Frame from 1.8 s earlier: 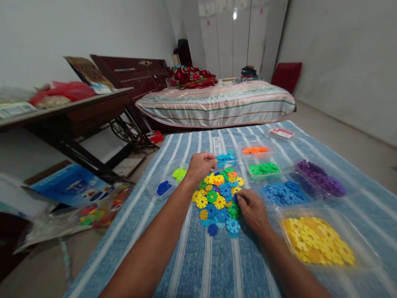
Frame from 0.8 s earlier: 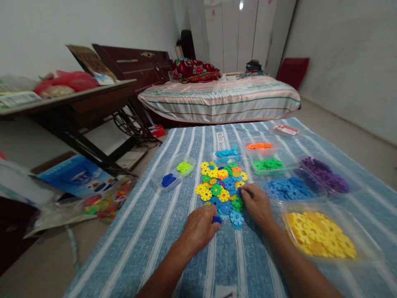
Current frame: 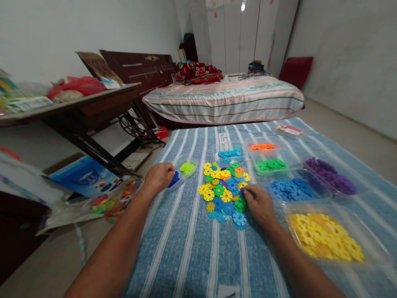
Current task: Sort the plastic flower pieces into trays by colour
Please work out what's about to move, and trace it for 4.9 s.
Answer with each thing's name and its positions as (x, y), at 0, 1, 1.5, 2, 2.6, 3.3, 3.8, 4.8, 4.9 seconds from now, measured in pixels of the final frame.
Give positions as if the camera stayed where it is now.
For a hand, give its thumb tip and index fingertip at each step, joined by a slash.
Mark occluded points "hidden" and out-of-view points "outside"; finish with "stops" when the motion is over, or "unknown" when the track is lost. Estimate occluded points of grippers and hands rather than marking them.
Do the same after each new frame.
blue flower piece: (218, 203) (217, 202) (227, 195) hidden hidden hidden hidden hidden hidden
light blue flower piece: hidden hidden hidden hidden hidden hidden (227, 206) (223, 157) (225, 155)
left hand: (173, 174)/(174, 176) (217, 208)/(216, 204) (225, 196)/(221, 200) (241, 191)/(242, 194) (228, 212)/(228, 208) (255, 184)/(256, 183) (229, 208)/(221, 207) (222, 156)/(220, 157) (221, 151)/(222, 152)

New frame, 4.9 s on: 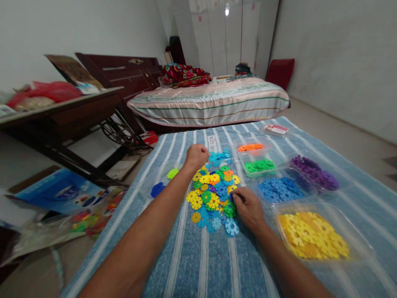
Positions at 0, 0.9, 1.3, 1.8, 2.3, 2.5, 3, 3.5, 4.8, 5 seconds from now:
light blue flower piece: (231, 228) (231, 228) (233, 225) (210, 161) (209, 158) (209, 158) (209, 158) (209, 158) hidden hidden
light blue flower piece: (216, 223) (216, 223) (216, 223) (216, 223) (216, 223) (216, 223) (216, 223) (217, 222) (209, 158) (209, 159)
left hand: (209, 156)/(209, 157) (233, 224)/(225, 223) (235, 231)/(230, 228) (207, 164)/(204, 167) (198, 148)/(199, 146) (205, 171)/(205, 174) (218, 229)/(217, 218) (216, 229)/(215, 224) (208, 157)/(207, 157) unknown

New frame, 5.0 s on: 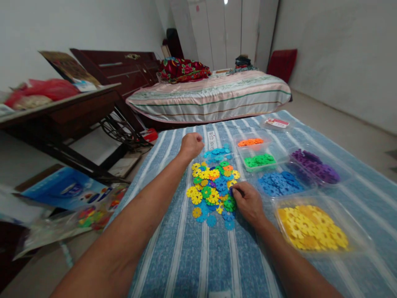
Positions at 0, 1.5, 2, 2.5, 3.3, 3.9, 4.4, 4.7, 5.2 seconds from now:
green flower piece: (229, 205) (231, 208) (226, 194) (225, 195) (229, 192) hidden hidden hidden hidden

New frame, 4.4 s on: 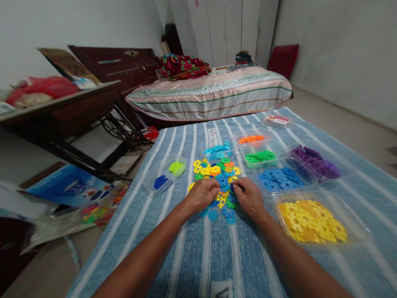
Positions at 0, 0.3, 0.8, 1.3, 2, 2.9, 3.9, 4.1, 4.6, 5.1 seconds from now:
green flower piece: (231, 204) (231, 204) (229, 202) (227, 202) (227, 182) hidden hidden hidden hidden hidden
left hand: (218, 191)/(218, 195) (228, 205)/(224, 207) (232, 206)/(227, 203) (225, 203)/(222, 205) (226, 177)/(224, 175) (222, 217)/(223, 212) (257, 179)/(260, 174) (235, 189)/(236, 194) (234, 198)/(232, 197) (234, 202)/(233, 197)

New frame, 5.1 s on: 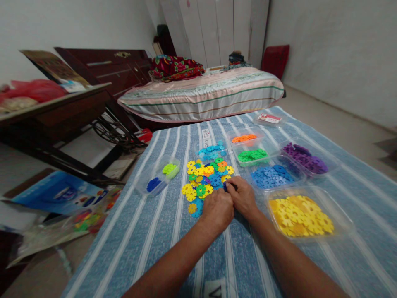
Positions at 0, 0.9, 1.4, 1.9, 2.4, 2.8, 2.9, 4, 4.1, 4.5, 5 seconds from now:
blue flower piece: hidden (221, 190) (231, 182) hidden hidden hidden hidden hidden hidden hidden hidden
light blue flower piece: hidden hidden hidden hidden hidden hidden hidden (197, 219) (198, 215) (198, 199) hidden
left hand: (227, 201)/(227, 197) (216, 191)/(220, 192) (227, 183)/(232, 181) (237, 176)/(241, 172) (204, 194)/(205, 199) (197, 205)/(197, 207) (197, 207)/(197, 206) (199, 214)/(194, 216) (199, 211)/(196, 213) (198, 195)/(195, 197) (200, 152)/(197, 149)

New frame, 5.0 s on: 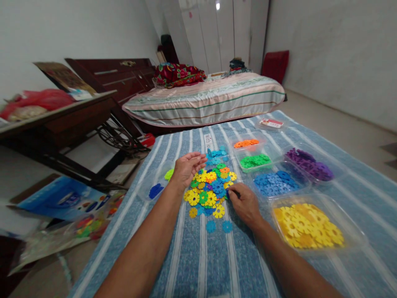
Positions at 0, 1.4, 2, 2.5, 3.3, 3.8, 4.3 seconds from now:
light blue flower piece: (210, 226) (211, 229) (208, 168) hidden hidden hidden hidden
light blue flower piece: (227, 226) (227, 226) (227, 226) (227, 226) (226, 229) (219, 154) hidden
left hand: (203, 158)/(200, 155) (213, 228)/(210, 229) (209, 162)/(207, 164) (224, 227)/(222, 227) (227, 229)/(225, 229) (215, 152)/(213, 154) (211, 192)/(212, 194)

